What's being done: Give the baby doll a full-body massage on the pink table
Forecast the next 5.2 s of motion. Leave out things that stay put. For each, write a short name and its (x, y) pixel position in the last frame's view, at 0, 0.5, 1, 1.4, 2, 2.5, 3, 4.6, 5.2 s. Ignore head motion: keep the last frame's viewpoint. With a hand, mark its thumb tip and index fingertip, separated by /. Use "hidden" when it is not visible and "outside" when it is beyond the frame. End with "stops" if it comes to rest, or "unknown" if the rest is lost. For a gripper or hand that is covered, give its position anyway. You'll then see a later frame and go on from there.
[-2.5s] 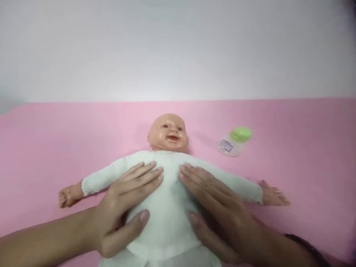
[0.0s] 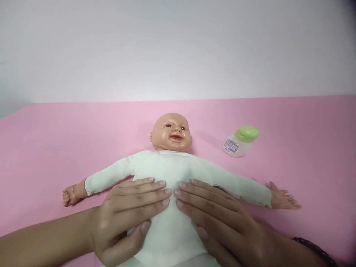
left hand: (140, 218)/(173, 205) (145, 215)/(169, 181) (141, 213)/(171, 200) (142, 214)/(170, 191) (141, 207)/(166, 195) (144, 216)/(174, 192) (146, 213)/(166, 178) (140, 222)/(175, 204) (149, 214)/(167, 172)
right hand: (207, 222)/(177, 208) (196, 223)/(174, 186) (203, 223)/(176, 199) (195, 228)/(171, 191) (206, 210)/(185, 191) (198, 224)/(174, 193) (200, 215)/(182, 182) (200, 229)/(174, 205) (193, 219)/(182, 174)

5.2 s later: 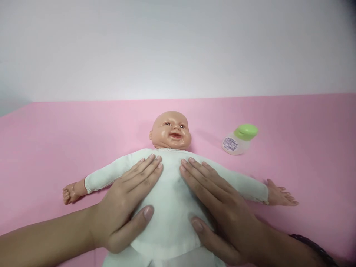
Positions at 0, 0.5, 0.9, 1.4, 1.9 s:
left hand: (149, 210)/(166, 169) (144, 219)/(175, 196) (155, 221)/(170, 171) (147, 204)/(164, 175) (144, 209)/(175, 197)
right hand: (193, 216)/(181, 172) (198, 225)/(172, 197) (190, 223)/(172, 178) (195, 205)/(183, 172) (202, 208)/(187, 205)

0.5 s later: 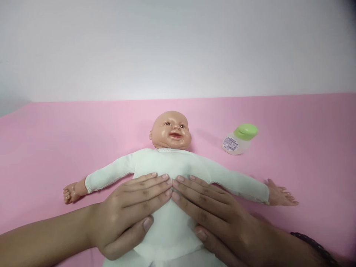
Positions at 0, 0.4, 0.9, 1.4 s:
left hand: (144, 218)/(175, 195) (155, 221)/(170, 171) (147, 204)/(164, 175) (144, 209)/(175, 197)
right hand: (198, 225)/(172, 196) (190, 223)/(172, 178) (195, 205)/(183, 172) (202, 208)/(187, 205)

